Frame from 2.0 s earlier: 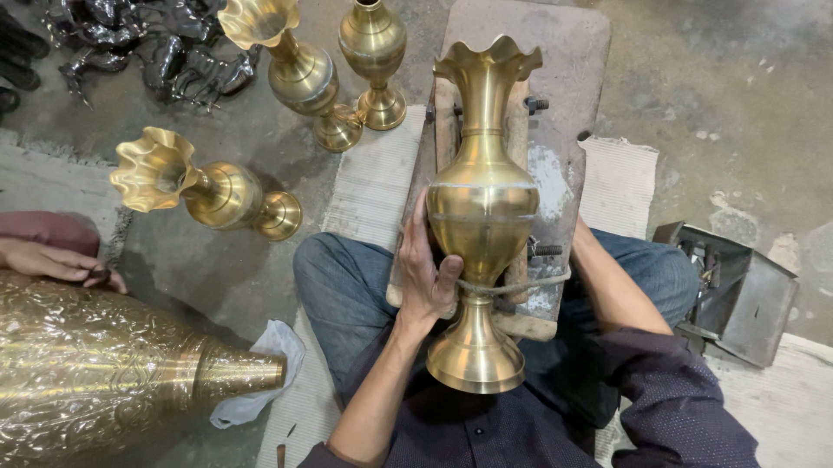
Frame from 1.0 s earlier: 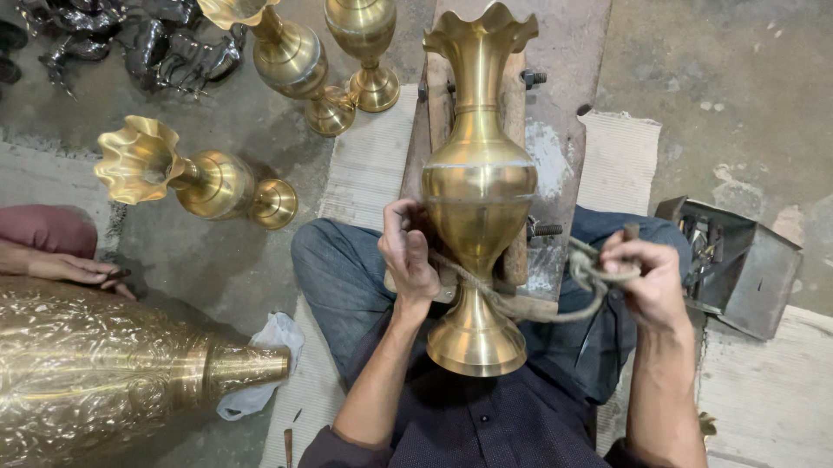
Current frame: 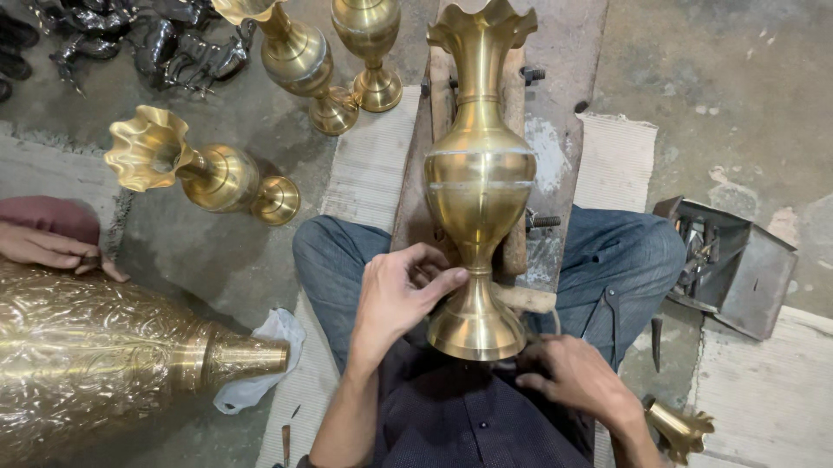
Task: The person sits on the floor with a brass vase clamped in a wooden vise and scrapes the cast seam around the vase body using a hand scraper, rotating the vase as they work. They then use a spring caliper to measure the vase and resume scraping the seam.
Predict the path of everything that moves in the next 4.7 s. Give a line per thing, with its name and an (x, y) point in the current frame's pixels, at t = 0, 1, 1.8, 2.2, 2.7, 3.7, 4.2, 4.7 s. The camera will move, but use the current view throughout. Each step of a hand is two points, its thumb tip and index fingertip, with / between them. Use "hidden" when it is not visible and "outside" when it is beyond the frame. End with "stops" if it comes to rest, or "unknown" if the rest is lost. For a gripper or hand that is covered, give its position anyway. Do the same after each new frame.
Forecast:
brass vase with fluted rim: (479, 182) (483, 246) (487, 235) (486, 232) (487, 229) (481, 221) stops
wooden-handled hand scraper: hidden (602, 278) (587, 280) (564, 296) (552, 283) (551, 243) (549, 256) (571, 245)
left hand: (467, 272)/(444, 264) (485, 321)/(480, 296) (493, 305)/(446, 289) (482, 297)/(487, 257) (484, 302)/(474, 252) (489, 291)/(484, 231) (486, 293)/(487, 239) (490, 292)/(457, 233)
right hand: (521, 385)/(520, 367) (549, 297)/(563, 264) (518, 294)/(545, 253) (500, 301)/(522, 263) (494, 297)/(512, 263) (513, 282)/(513, 231) (505, 288)/(506, 242) (519, 272)/(543, 226)

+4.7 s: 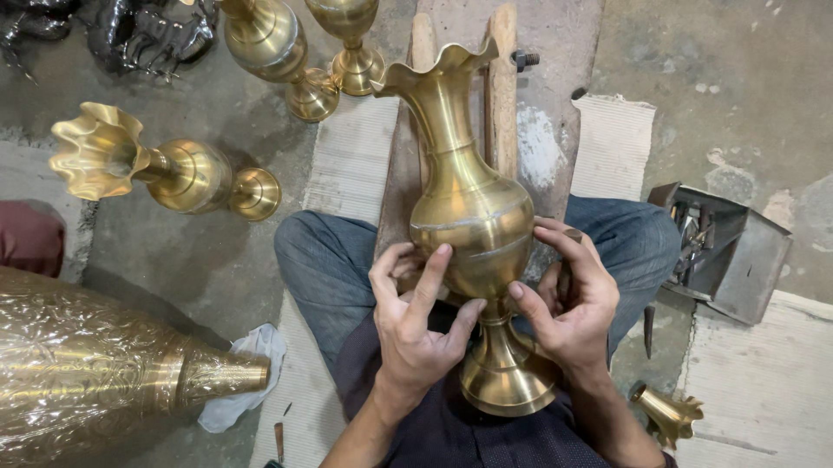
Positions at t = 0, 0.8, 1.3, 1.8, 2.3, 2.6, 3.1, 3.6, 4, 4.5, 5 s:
brass vase with fluted rim: (472, 227) (468, 170) stops
wooden-handled hand scraper: (569, 254) (552, 229) (550, 227) (555, 218) (552, 220) (552, 220) (553, 224) (549, 221) (549, 221) (554, 219) (548, 200)
left hand: (482, 303)/(446, 246) (456, 240)/(406, 175) (459, 243)/(403, 175) (446, 243)/(401, 179) (450, 243)/(401, 175) (450, 241)/(400, 175) (456, 245)/(398, 178) (477, 244)/(401, 172) (479, 245)/(402, 173) (478, 247)/(401, 175) (478, 251)/(456, 182)
right hand: (513, 282)/(539, 232) (509, 257)/(508, 209) (525, 248)/(507, 210) (533, 237)/(509, 206) (529, 237)/(506, 206) (527, 238)/(505, 208) (527, 238)/(507, 211) (526, 237)/(506, 207) (521, 239)/(506, 205) (521, 247)/(514, 218) (519, 229)/(514, 180)

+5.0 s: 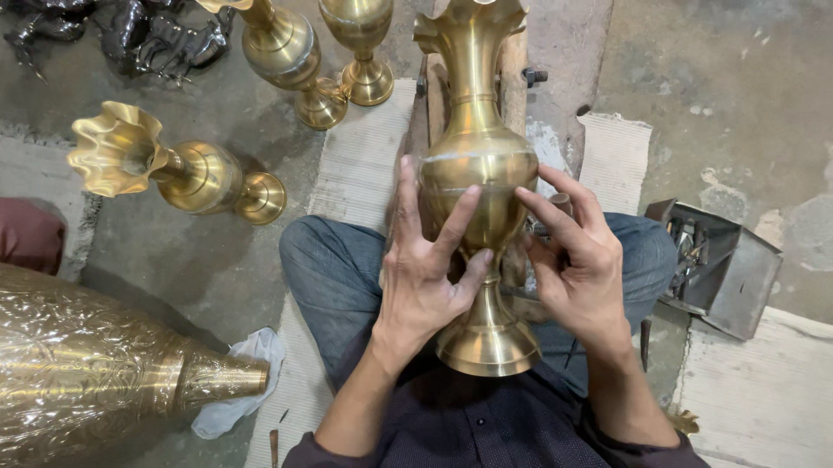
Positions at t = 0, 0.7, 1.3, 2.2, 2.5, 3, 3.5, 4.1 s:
brass vase with fluted rim: (478, 182) (486, 198) stops
wooden-handled hand scraper: (557, 211) (562, 211) (561, 237) (552, 269) (561, 272) (589, 237) (530, 158) (513, 135)
left hand: (486, 258)/(471, 191) (499, 265)/(431, 181) (496, 276)/(442, 205) (499, 274)/(441, 206) (502, 276)/(429, 198) (502, 287)/(420, 190) stops
right hand: (527, 238)/(525, 191) (517, 248)/(549, 173) (512, 255)/(549, 190) (529, 264)/(540, 240) (557, 265)/(544, 259) (600, 223)/(593, 211) (488, 199)/(497, 149) (467, 165)/(471, 95)

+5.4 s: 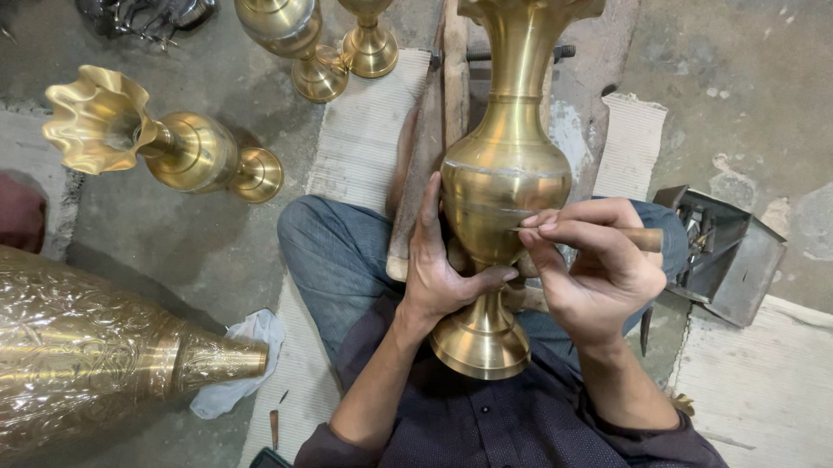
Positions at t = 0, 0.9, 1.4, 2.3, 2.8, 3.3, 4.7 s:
wooden-handled hand scraper: (592, 235) (579, 259) (606, 249) (589, 264) (581, 279) (562, 299) (552, 318)
right hand: (525, 232)/(546, 228) (519, 256)/(533, 255) (567, 264)/(584, 244) (558, 280)/(563, 260) (544, 307)/(545, 282) (525, 342)/(528, 314) (524, 371)/(517, 328)

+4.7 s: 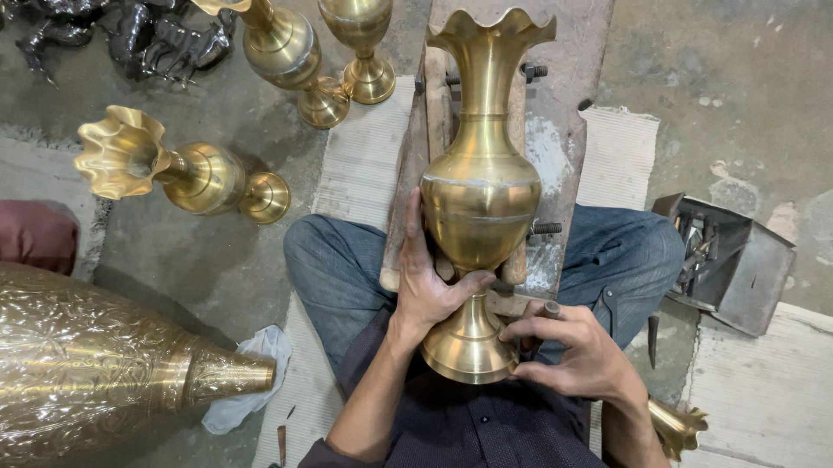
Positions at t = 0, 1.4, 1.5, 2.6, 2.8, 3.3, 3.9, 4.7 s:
brass vase with fluted rim: (480, 198) (476, 191) (474, 188) (543, 220) (573, 221) (744, 173) (722, 118) (702, 107)
wooden-handled hand scraper: (540, 325) (571, 331) (580, 333) (633, 397) (641, 396) (666, 348) (679, 343) (653, 316)
left hand: (495, 277)/(412, 187) (427, 207)/(423, 135) (420, 149)/(439, 118) (546, 166)/(557, 134) (610, 169)/(617, 126) (816, 156)/(808, 118) (755, 100)/(768, 65) (767, 93)/(758, 74)
right hand: (515, 378)/(507, 335) (523, 372)/(532, 352) (530, 368)/(543, 356) (642, 363)/(631, 358) (658, 359)/(647, 355) (676, 319)/(679, 302) (646, 328)/(657, 316) (620, 307)/(633, 298)

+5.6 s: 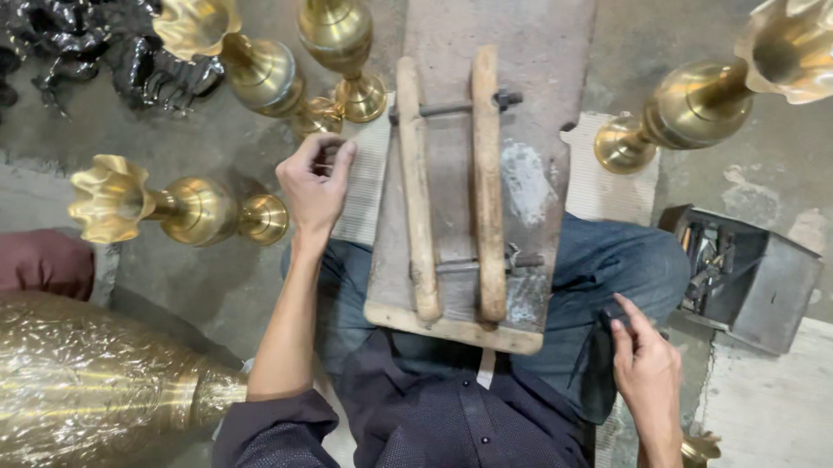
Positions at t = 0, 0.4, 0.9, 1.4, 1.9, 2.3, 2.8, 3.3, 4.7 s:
brass vase with fluted rim: (265, 78) (266, 77) (269, 119) (373, 229) (460, 231) (463, 244) (459, 242) (462, 250) (462, 265)
wooden-handled hand scraper: (617, 320) (596, 316) (588, 335) (545, 389) (510, 403) (508, 394) (568, 344) (585, 296) (537, 243)
left hand: (351, 140)/(343, 136) (245, 16)/(189, 16) (254, 72)/(226, 56) (305, 56)/(315, 56) (473, 114)/(475, 119) (435, 240)/(401, 149) (492, 308)/(384, 223) (489, 311)/(386, 225) (494, 326)/(390, 244)
right hand: (618, 323)/(623, 297) (584, 312)/(599, 283) (570, 314)/(577, 304) (494, 395)/(506, 342) (507, 392)/(490, 363) (491, 391)/(483, 357) (645, 345)/(554, 322) (549, 298)/(544, 279) (503, 246)/(594, 179)

